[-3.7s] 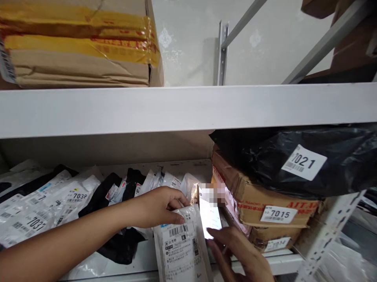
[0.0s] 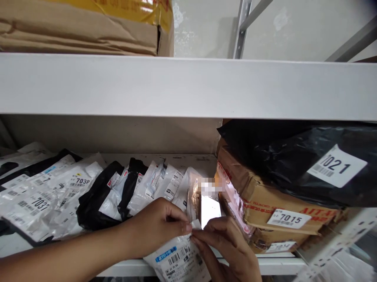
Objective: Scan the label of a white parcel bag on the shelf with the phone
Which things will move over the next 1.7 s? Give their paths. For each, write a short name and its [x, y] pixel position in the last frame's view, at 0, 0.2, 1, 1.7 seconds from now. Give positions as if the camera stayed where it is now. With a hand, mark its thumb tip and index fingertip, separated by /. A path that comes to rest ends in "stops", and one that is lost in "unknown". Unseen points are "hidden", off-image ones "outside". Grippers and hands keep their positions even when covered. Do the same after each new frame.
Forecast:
white parcel bag with blue-marked label: [180, 261] [177, 264] [169, 267] [165, 271]
left hand: [195, 228]/[190, 242] [192, 228]/[188, 242] [188, 228]/[187, 241] [185, 238]/[180, 249]
right hand: [200, 237]/[193, 233] [197, 236]/[191, 237] [194, 241]/[187, 235] [193, 244]/[190, 253]

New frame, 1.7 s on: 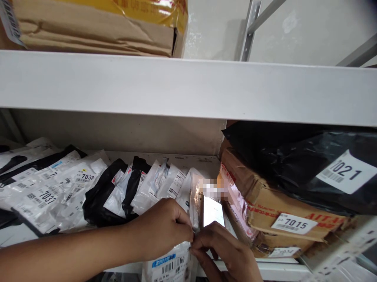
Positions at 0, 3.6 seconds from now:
white parcel bag with blue-marked label: [170, 268] [179, 245]
left hand: [190, 237]/[185, 247] [197, 215]/[184, 225]

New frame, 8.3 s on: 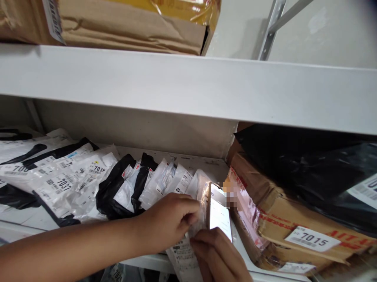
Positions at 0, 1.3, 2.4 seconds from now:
white parcel bag with blue-marked label: [186, 255] [186, 246] [185, 245]
left hand: [189, 216]/[188, 221] [197, 235]/[196, 219] [194, 232]/[191, 222]

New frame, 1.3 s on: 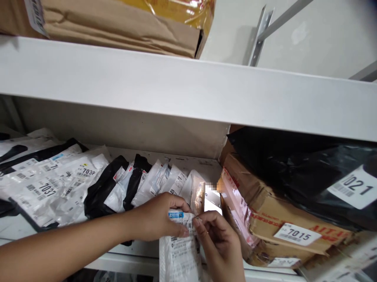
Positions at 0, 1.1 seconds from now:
right hand: [194, 218]/[195, 227] [191, 227]/[194, 225]

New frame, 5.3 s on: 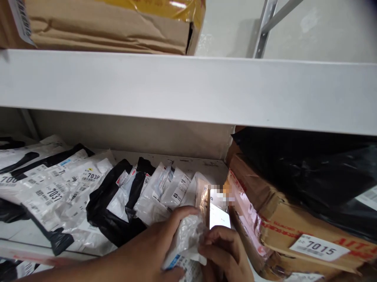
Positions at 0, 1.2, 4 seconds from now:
white parcel bag with blue-marked label: [186, 252] [178, 249] outside
left hand: [181, 272]/[196, 211] [187, 260]/[192, 212] outside/[112, 271]
right hand: [210, 243]/[201, 244] [186, 241]/[197, 240] unknown

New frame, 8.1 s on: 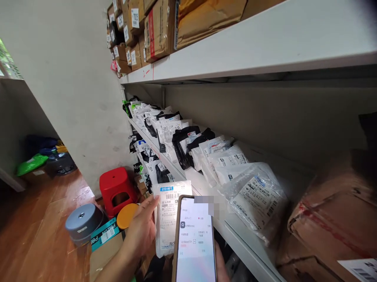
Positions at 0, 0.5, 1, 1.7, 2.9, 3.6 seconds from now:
white parcel bag with blue-marked label: [171, 217] [181, 200] [181, 198] [183, 197] [182, 197] [182, 194]
left hand: [166, 199]/[165, 193] [173, 205]/[174, 208] [174, 202]/[172, 204] [175, 203]/[175, 208] [174, 202]/[174, 207] [174, 197]/[174, 202]

